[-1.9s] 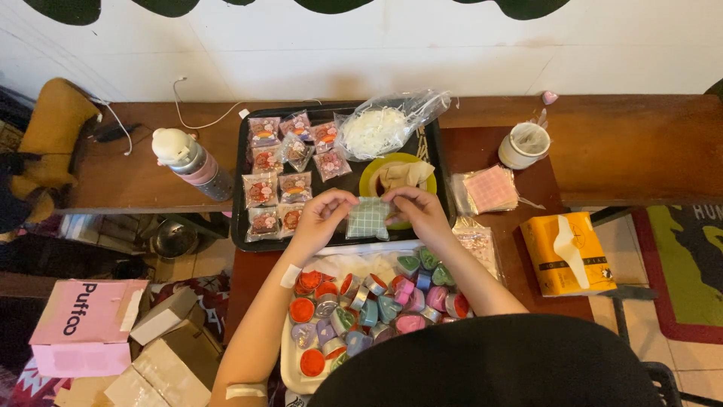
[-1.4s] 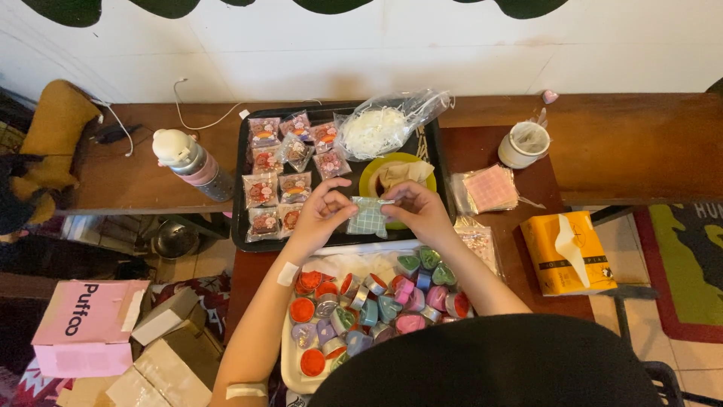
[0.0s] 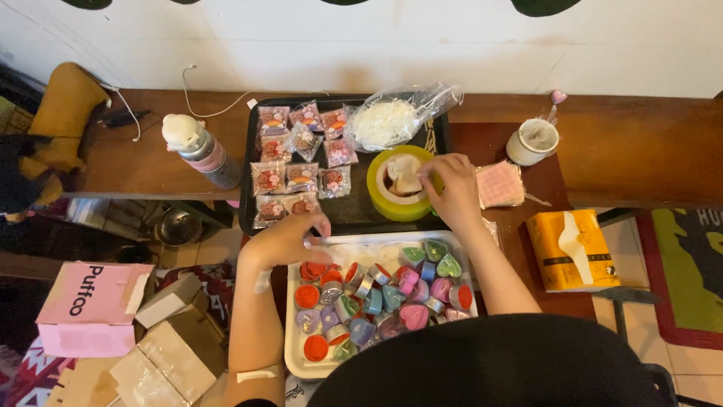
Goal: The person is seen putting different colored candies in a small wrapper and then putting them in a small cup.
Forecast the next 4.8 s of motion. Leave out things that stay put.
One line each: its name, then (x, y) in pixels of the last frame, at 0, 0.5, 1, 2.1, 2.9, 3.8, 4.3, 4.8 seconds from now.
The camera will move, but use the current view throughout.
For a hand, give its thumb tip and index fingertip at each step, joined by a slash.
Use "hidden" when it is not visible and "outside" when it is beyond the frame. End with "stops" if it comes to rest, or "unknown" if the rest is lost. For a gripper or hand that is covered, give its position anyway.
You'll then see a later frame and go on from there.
crumpled white tissue: (404, 173) (411, 171) (399, 177) (377, 205) (381, 213) (412, 179) stops
red tealight candle: hidden hidden (327, 201) (364, 216) (362, 219) (367, 209) stops
pink checked wrapper: (499, 183) (499, 183) (499, 183) (499, 183) (499, 183) (499, 183) (479, 191) (479, 186)
left hand: (326, 263)/(325, 238) (331, 273)/(333, 243) (330, 215)/(336, 189) (372, 225)/(371, 197) (365, 216)/(369, 212) (364, 211)/(367, 197) stops
right hand: (420, 182)/(422, 174) (438, 166)/(444, 162) (419, 176)/(422, 165) (381, 234)/(374, 218) (377, 234)/(378, 210) (448, 166)/(450, 154) (489, 184)/(491, 164) (493, 170)/(492, 154)

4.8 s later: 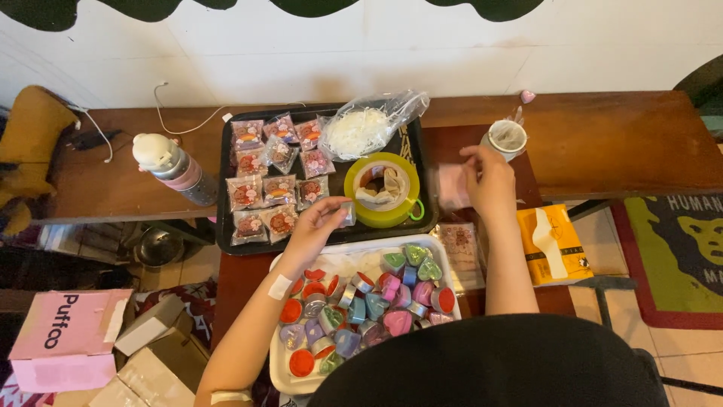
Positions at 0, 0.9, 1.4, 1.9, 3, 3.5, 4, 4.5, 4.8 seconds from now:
red tealight candle: (347, 214) (351, 221) (373, 205) (361, 212) (359, 216) hidden hidden hidden hidden
pink checked wrapper: (454, 185) (357, 206) (338, 206) (334, 206) (343, 218) (334, 220) (349, 227) (356, 223) (357, 224)
left hand: (342, 213)/(349, 202) (350, 225)/(354, 202) (331, 213)/(330, 191) (343, 219)/(331, 194) (348, 230)/(349, 207) (348, 224)/(348, 204) (346, 224)/(349, 205) (343, 217)/(343, 212) (342, 215)/(338, 197)
right hand: (467, 169)/(465, 154) (366, 228)/(371, 200) (369, 222)/(378, 190) (363, 227)/(365, 197) (362, 227)/(374, 211) (357, 235)/(355, 217) (367, 221)/(365, 209) (373, 212)/(372, 207) (377, 209)/(374, 201)

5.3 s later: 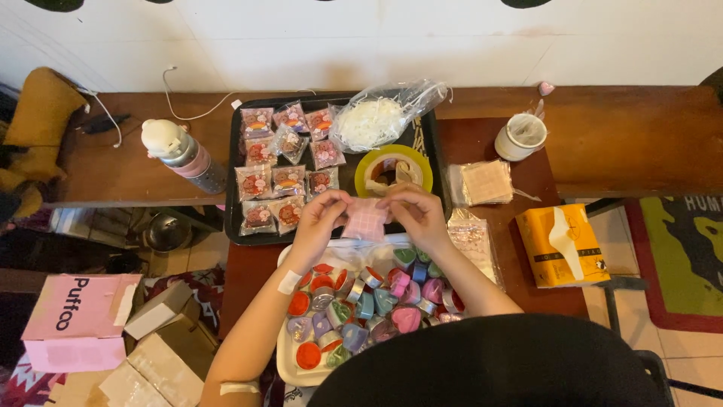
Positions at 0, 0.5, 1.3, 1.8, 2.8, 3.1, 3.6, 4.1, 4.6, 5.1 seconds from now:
crumpled white tissue: (402, 174) (402, 174) (386, 188) (406, 171) (390, 192) (361, 227) (388, 196) (372, 210) (382, 221) (375, 207)
pink checked wrapper: (365, 218) (361, 210) (329, 211) (318, 204) stops
red tealight candle: hidden hidden hidden (343, 268) (359, 213) (363, 217) (369, 222) (366, 219) (371, 227) (358, 212)
left hand: (343, 203)/(348, 202) (347, 206)/(329, 172) (330, 223)/(322, 205) (355, 300)/(367, 264) (363, 230)/(357, 203) (358, 223)/(353, 208) (361, 233)/(361, 214) (360, 228)/(356, 193) (377, 244)/(377, 212) (365, 225)/(360, 195)
right hand: (389, 207)/(382, 204) (385, 203)/(387, 188) (393, 196)/(392, 187) (414, 176)/(421, 171) (402, 191)/(399, 177) (365, 238)/(356, 203) (384, 215)/(376, 200) (379, 232)/(372, 213) (386, 230)/(382, 211) (382, 216)/(371, 191)

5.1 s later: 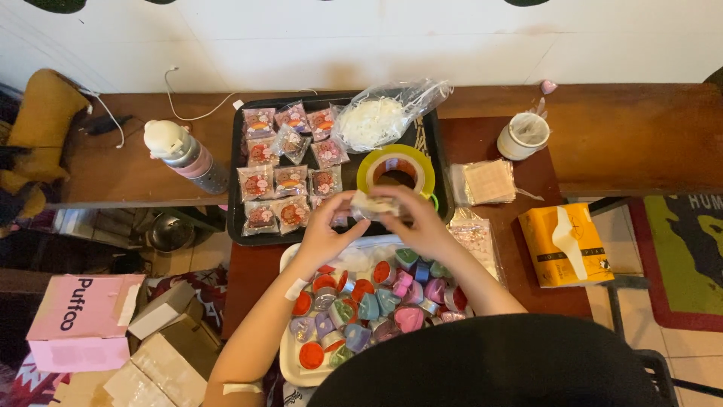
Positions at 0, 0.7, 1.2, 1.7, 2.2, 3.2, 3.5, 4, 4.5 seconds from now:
crumpled white tissue: (376, 207) (384, 201) (385, 190) (387, 184) stops
red tealight candle: (359, 211) (365, 215) (363, 215) (336, 204) (341, 204) stops
pale peach checked wrapper: (489, 181) (489, 181) (489, 181) (489, 181) (474, 175) (479, 164) (463, 173) (465, 173) (472, 172)
stack of checked wrappers: (483, 183) (483, 183) (483, 183) (483, 183) (472, 178) (476, 168) (464, 176) (468, 171) (464, 178)
left hand: (367, 224)/(362, 195) (362, 231)/(362, 200) (369, 233)/(370, 201) (356, 210)/(346, 187) (360, 211)/(350, 185) (361, 213)/(353, 189) stops
right hand: (384, 216)/(372, 191) (390, 205)/(384, 200) (397, 197)/(391, 188) (409, 187)/(408, 166) (490, 174)/(497, 157) (499, 142)/(466, 144) (456, 168)/(460, 157) (467, 162)/(462, 159) (483, 152)/(469, 151)

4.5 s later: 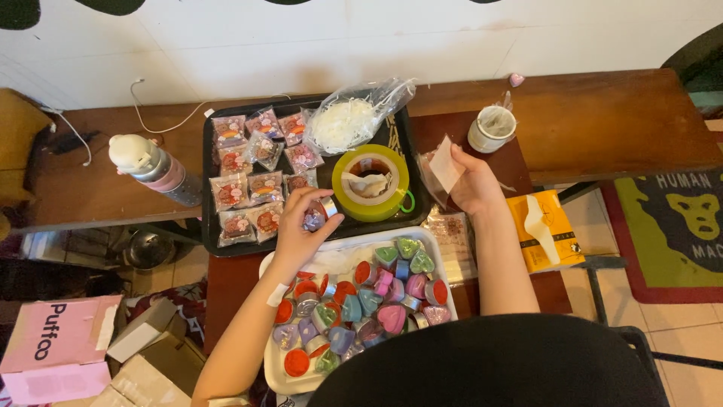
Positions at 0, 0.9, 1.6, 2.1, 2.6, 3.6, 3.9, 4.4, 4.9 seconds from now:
red tealight candle: (321, 210) (338, 216) (360, 207) (353, 215) (348, 214) (334, 220) hidden hidden hidden
pale peach checked wrapper: (445, 166) (361, 200) (333, 220) (328, 224) (322, 221) (323, 225) (322, 223) (331, 237) (342, 233)
stack of checked wrappers: (436, 173) (451, 167) stops
left hand: (340, 218)/(330, 193) (345, 234)/(342, 205) (345, 228)/(321, 180) (335, 222)/(317, 191) (332, 227)/(327, 201) (341, 227)/(337, 207) (338, 225)/(332, 204) (330, 221)/(331, 207) (336, 228)/(336, 211)
right hand: (454, 146)/(441, 146) (366, 203)/(371, 179) (354, 225)/(354, 194) (354, 234)/(359, 199) (352, 228)/(354, 206) (349, 231)/(345, 210) (346, 236)/(340, 213) (347, 239)/(347, 220) (362, 217)/(370, 183)

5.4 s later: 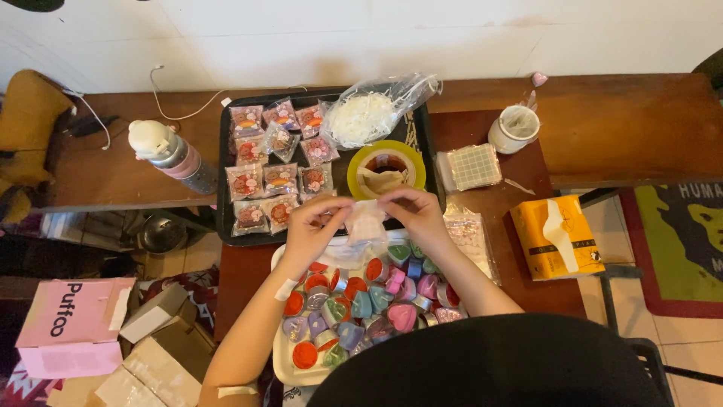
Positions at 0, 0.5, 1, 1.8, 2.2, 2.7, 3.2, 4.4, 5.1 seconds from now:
crumpled white tissue: (383, 180) (383, 180) (383, 180) (383, 180) (383, 180) (383, 180) (383, 180) (384, 172) (375, 216)
pale peach checked wrapper: (365, 220) (362, 220) (359, 219) (255, 152) (250, 124) stops
red tealight candle: hidden hidden hidden hidden hidden hidden (345, 271) (367, 190) (363, 222)
left hand: (346, 212)/(351, 203) (341, 209)/(348, 204) (346, 212)/(346, 190) (253, 166)/(252, 153) (252, 150)/(252, 122) (345, 225)/(354, 211) (337, 274)/(352, 261) (370, 208)/(363, 178) (364, 225)/(366, 217)
right hand: (386, 206)/(382, 202) (387, 209)/(380, 207) (380, 214)/(380, 190) (385, 200)/(384, 188) (397, 204)/(384, 193) (430, 171)/(430, 158) (441, 163)/(442, 153) (396, 190)/(396, 187) (375, 235)/(373, 204)

